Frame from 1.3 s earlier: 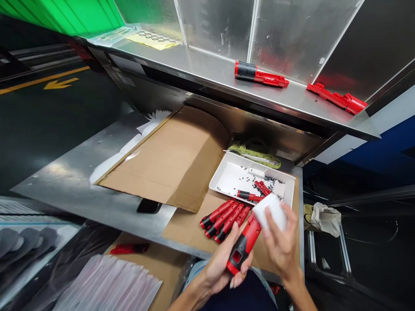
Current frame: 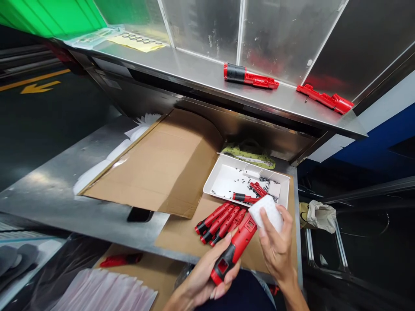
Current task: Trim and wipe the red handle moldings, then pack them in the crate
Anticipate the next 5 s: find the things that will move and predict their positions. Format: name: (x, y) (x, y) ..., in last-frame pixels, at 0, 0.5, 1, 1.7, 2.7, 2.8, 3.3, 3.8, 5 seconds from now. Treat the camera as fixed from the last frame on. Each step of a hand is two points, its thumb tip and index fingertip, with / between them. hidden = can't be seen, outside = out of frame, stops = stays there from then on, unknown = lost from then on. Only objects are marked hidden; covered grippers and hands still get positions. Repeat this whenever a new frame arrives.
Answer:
white sponge block: (267, 214) (266, 207) (274, 213) (261, 280) (265, 304) (269, 304) (261, 304) (281, 263) hidden
red and black handle molding: (238, 244) (245, 248) (242, 238) outside outside outside outside (216, 241) (196, 218)
left hand: (236, 234)/(251, 248) (235, 237)/(218, 282) (238, 237)/(225, 266) (217, 305)/outside (227, 294)/outside (225, 293)/outside (223, 299)/outside (209, 244)/(215, 235) (198, 233)/(204, 228)
right hand: (267, 222)/(263, 204) (270, 221)/(269, 204) (273, 232)/(269, 214) (262, 310)/(242, 286) outside outside outside (280, 284)/(270, 261) unknown

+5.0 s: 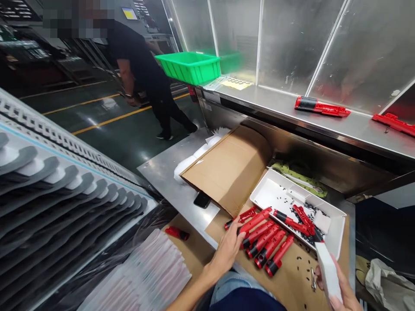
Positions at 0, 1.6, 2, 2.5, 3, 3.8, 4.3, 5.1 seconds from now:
white sponge block: hidden (287, 261) (312, 241) (309, 240) (367, 253) (325, 250) (323, 247) (354, 249)
red and black handle molding: (254, 222) (292, 252) (289, 254) (290, 252) (295, 251) (293, 254) (292, 253) (290, 248)
left hand: (245, 232)/(248, 229) (282, 245)/(290, 258) (272, 244)/(282, 248) (278, 251)/(283, 246) (274, 235)/(291, 249) (286, 246)/(288, 244) (284, 243)/(287, 242) (275, 236)/(281, 240)

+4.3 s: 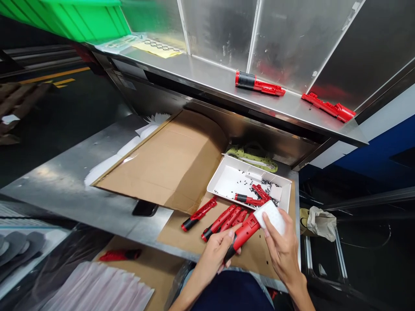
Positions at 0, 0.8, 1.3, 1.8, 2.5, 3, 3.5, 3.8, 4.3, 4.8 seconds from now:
white sponge block: (270, 218) (293, 211) (263, 269) (258, 298) (265, 306) (256, 297) (279, 269) (267, 262) (266, 258) (282, 244)
red and black handle molding: (244, 233) (239, 231) (224, 305) outside outside outside (210, 243) (206, 217) stops
red and black handle molding: (230, 219) (230, 219) (230, 219) (230, 219) (230, 219) (230, 219) (230, 219) (230, 219) (230, 219) (223, 226)
left hand: (237, 227)/(244, 223) (225, 224)/(237, 224) (210, 298)/(229, 283) (227, 289)/(230, 300) unknown
right hand: (269, 222)/(262, 207) (295, 219)/(291, 201) (269, 292)/(250, 274) outside (271, 310)/outside outside/(248, 310) (283, 287)/(270, 270) (269, 282)/(258, 261) (269, 279)/(260, 255) (289, 253)/(278, 230)

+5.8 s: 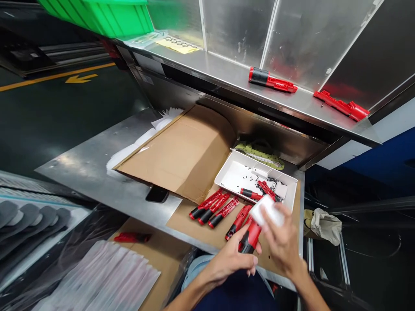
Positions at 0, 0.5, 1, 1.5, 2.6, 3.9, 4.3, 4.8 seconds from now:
white sponge block: (267, 213) (268, 212) (268, 209) (288, 198) (286, 206) (255, 288) (264, 296) (262, 291)
red and black handle molding: (254, 230) (253, 230) (254, 226) (258, 223) hidden (230, 303) (227, 298) (221, 298)
left hand: (260, 265)/(261, 235) (261, 258)/(261, 230) (255, 249)/(257, 230) (252, 257)/(259, 233) unknown
right hand: (270, 223)/(262, 207) (266, 228)/(260, 210) (264, 224)/(260, 206) (282, 211)/(282, 194) (280, 221)/(276, 206) (263, 310)/(244, 299) outside/(246, 293) outside/(244, 292)

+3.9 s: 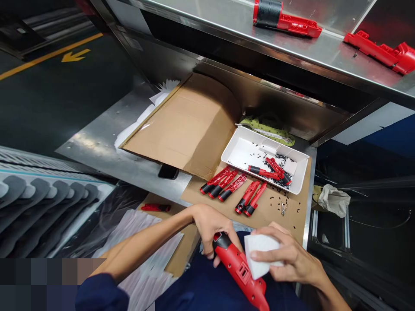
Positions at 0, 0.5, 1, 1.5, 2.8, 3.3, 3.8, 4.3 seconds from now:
white sponge block: (262, 255) (270, 261) (269, 258) (295, 222) (279, 207) (276, 200) (288, 188) (305, 183)
red and black handle molding: (239, 268) (235, 264) (231, 263) (229, 206) (238, 193) stops
red and black handle molding: (247, 197) (247, 197) (247, 197) (247, 197) (260, 222) (262, 207) (265, 202) (270, 202)
left hand: (203, 277)/(243, 270) (198, 278)/(242, 272) (195, 281)/(242, 271) (226, 221)/(233, 205) (261, 225)/(265, 212) (247, 202)/(257, 196) (254, 200)/(263, 193) (260, 198)/(267, 195)
right hand: (270, 272)/(252, 264) (269, 273)/(254, 259) (267, 273)/(252, 259) (293, 231)/(288, 214) (278, 218)/(276, 200) (278, 208)/(273, 190) (280, 200)/(278, 184) (296, 195)/(297, 178)

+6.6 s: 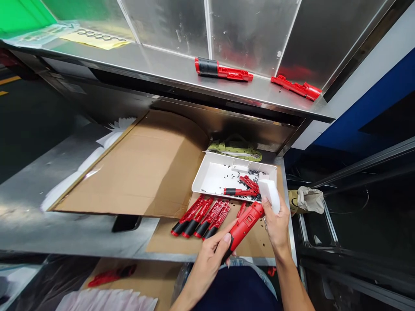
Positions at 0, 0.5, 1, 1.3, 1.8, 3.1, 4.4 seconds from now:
white sponge block: (270, 195) (279, 201) (289, 198) (292, 202) (325, 240) (300, 218) (252, 223)
red and black handle molding: (243, 228) (245, 230) (253, 231) (253, 232) (299, 253) hidden hidden
red and black handle molding: (241, 210) (241, 210) (241, 210) (241, 210) (240, 219) (271, 229) (249, 224)
left hand: (234, 232)/(242, 223) (232, 232)/(242, 225) (239, 236)/(247, 228) (237, 234)/(246, 228) (243, 232)/(239, 226) (267, 229)/(272, 234) (233, 225)/(244, 218)
right hand: (264, 196)/(266, 186) (266, 207)/(274, 188) (277, 202)/(277, 194) (278, 209)/(280, 195) (318, 243)/(327, 225) (300, 230)/(298, 209) (259, 224)/(254, 208)

